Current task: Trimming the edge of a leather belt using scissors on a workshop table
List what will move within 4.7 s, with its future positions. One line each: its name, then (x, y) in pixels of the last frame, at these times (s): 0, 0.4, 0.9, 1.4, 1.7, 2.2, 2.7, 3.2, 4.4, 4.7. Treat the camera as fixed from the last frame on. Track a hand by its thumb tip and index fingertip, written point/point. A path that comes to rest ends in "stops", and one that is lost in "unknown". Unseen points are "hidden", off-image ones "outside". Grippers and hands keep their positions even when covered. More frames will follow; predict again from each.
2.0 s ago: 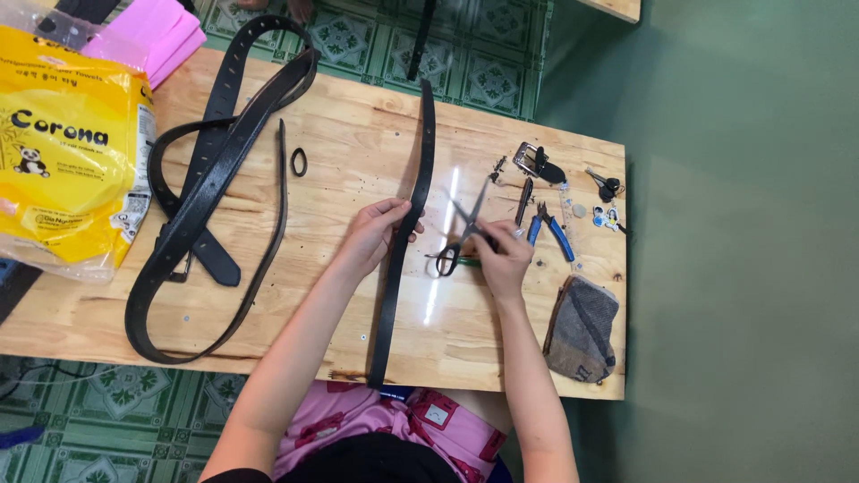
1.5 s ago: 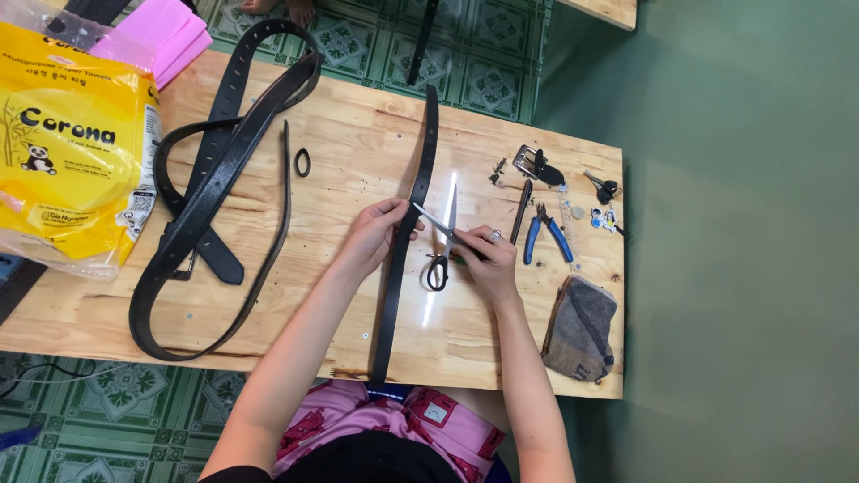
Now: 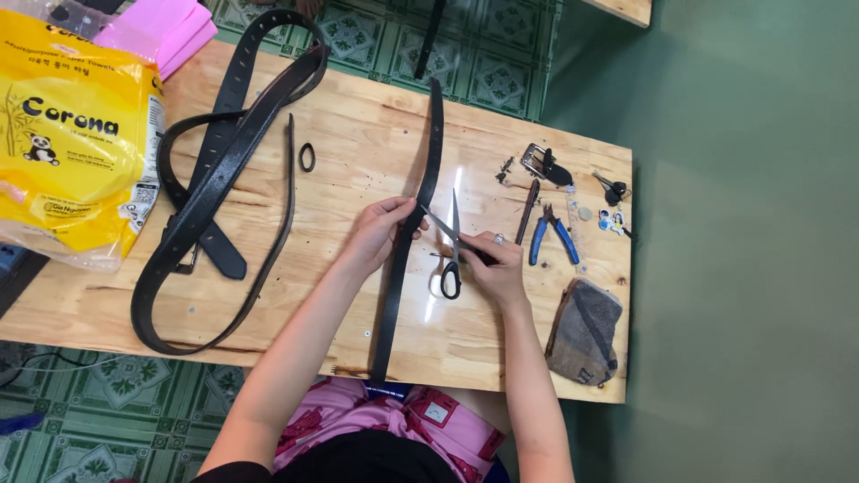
black leather belt strap without buckle: (411, 224) (411, 225) (411, 225) (408, 218) (412, 218) (410, 212) (387, 209) (392, 209) stops
black-handled scissors: (456, 239) (459, 241) (460, 241) (459, 247) (463, 245) (454, 247) (427, 233) (438, 235) (438, 225) (432, 231)
left hand: (414, 202)/(420, 205) (416, 200)/(420, 204) (418, 200)/(422, 205) (420, 207)/(420, 197) (418, 204)/(419, 201) (417, 203)/(421, 197) (393, 180)/(401, 190) (401, 182)/(407, 192) stops
right hand: (455, 247)/(455, 238) (458, 249)/(460, 239) (461, 248)/(461, 239) (464, 253)/(460, 243) (470, 250)/(464, 243) (468, 252)/(456, 241) (440, 254)/(427, 221) (447, 251)/(440, 223) (442, 239)/(455, 228) (445, 238)/(444, 235)

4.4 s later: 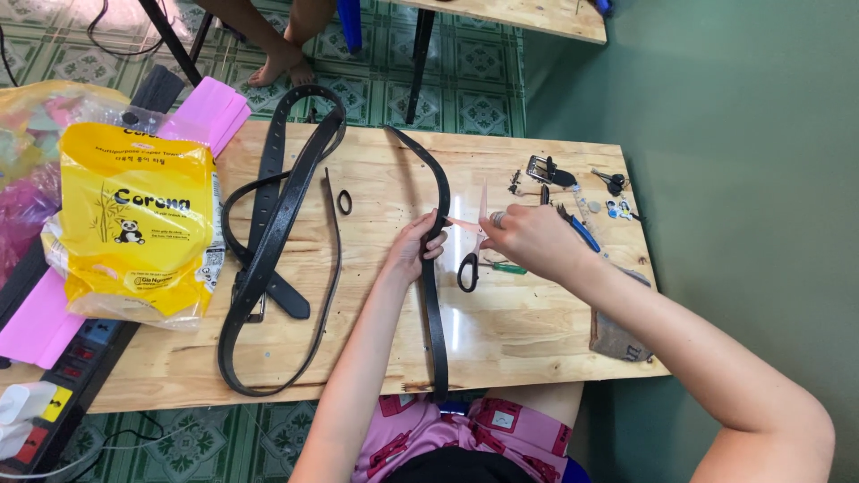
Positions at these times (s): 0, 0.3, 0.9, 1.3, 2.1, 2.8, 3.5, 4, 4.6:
right hand: (486, 244)/(494, 232) (490, 241)/(488, 239) (495, 236)/(487, 231) (497, 227)/(492, 227) (490, 239)/(487, 228) (499, 244)/(488, 230) (492, 238)/(479, 232) (489, 248)/(485, 237) (487, 247)/(481, 238)

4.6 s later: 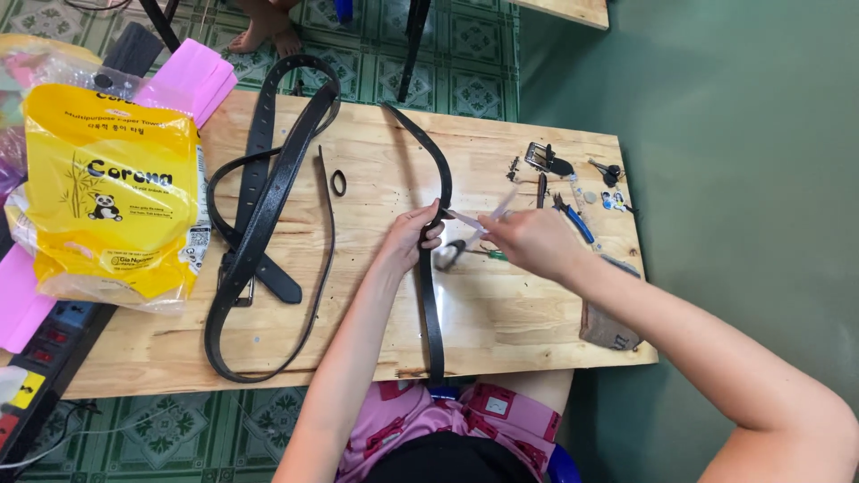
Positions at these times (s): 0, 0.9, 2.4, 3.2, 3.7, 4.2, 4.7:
black leather belt strap without buckle: (435, 219) (431, 222) (437, 219) (434, 217) (438, 223) (447, 226) (450, 228)
left hand: (442, 201)/(448, 208) (439, 202)/(445, 212) (446, 196)/(452, 203) (439, 196)/(445, 204) (448, 198)/(453, 204) (462, 206)/(458, 206) (464, 210)/(461, 205)
right hand: (490, 236)/(483, 227) (503, 229)/(483, 218) (485, 232)/(481, 244) (483, 220)/(492, 247) (486, 235)/(478, 237) (492, 245)/(475, 230) (487, 245)/(472, 239)

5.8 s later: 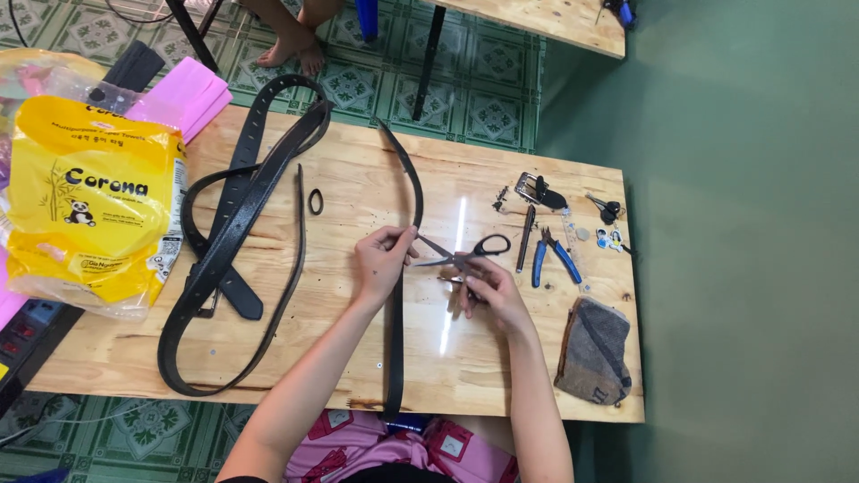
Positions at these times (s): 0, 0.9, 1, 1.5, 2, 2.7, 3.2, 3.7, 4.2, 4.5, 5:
black-handled scissors: (455, 260) (462, 253) (461, 254) (459, 257) (456, 256) (456, 257) (459, 258) (456, 264) (449, 268) (449, 274) (434, 273)
right hand: (466, 280)/(459, 257) (492, 266)/(471, 242) (493, 268)/(472, 243) (491, 271)/(469, 246) (486, 270)/(467, 250) (466, 278)/(464, 258) (460, 276)/(467, 261) (463, 274)/(464, 267) (465, 275)/(468, 278) (469, 275)/(459, 273) (452, 278)/(440, 273)

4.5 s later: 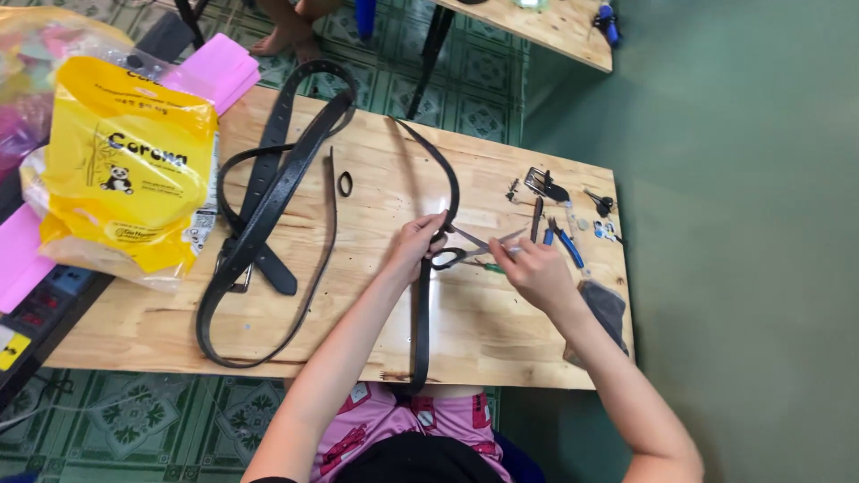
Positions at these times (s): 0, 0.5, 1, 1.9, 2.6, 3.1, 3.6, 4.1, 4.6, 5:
black-handled scissors: (489, 248) (478, 246) (474, 245) (476, 239) (476, 238) (473, 233) (470, 231) (487, 238) stops
left hand: (445, 214)/(451, 219) (444, 211)/(446, 221) (446, 208)/(443, 225) (442, 207)/(442, 221) (437, 208)/(438, 224) (434, 203)/(434, 220) (434, 209)/(435, 222) (437, 212)/(439, 222) (447, 219)/(448, 226) (448, 219)/(450, 226)
right hand: (507, 249)/(497, 247) (496, 250)/(484, 246) (484, 256)/(489, 249) (484, 242)/(483, 239) (488, 242)/(483, 237) (475, 239)/(476, 245) (476, 237)/(477, 234) (502, 264)/(491, 233) (509, 247)/(502, 238) (505, 254)/(501, 244)

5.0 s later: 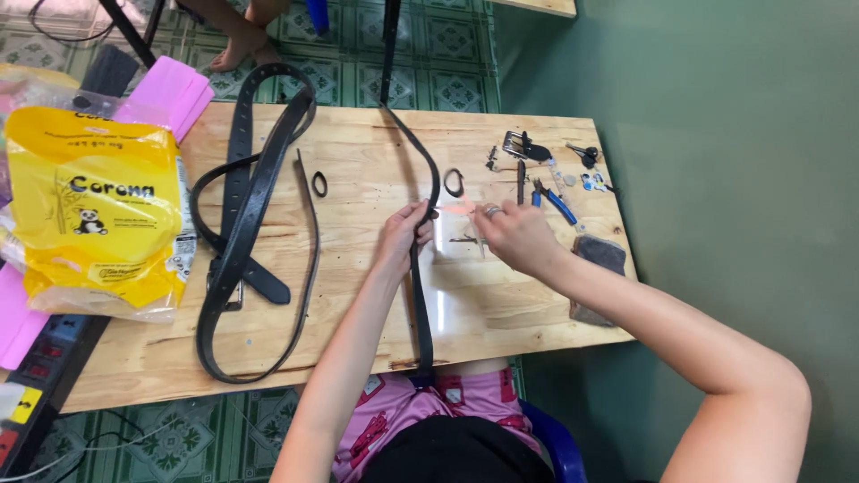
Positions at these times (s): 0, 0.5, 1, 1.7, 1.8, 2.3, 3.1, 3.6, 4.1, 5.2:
black-handled scissors: (471, 215) (483, 222) (482, 228) (477, 223) (477, 226) (485, 227) (478, 218) (479, 222) stops
right hand: (489, 224)/(483, 215) (490, 223)/(491, 228) (491, 234)/(494, 230) (506, 219)/(487, 209) (508, 231)/(487, 213) (498, 234)/(490, 226) (503, 222)/(487, 215) (506, 228)/(488, 219) (482, 235)/(493, 243) (499, 229)/(487, 225)

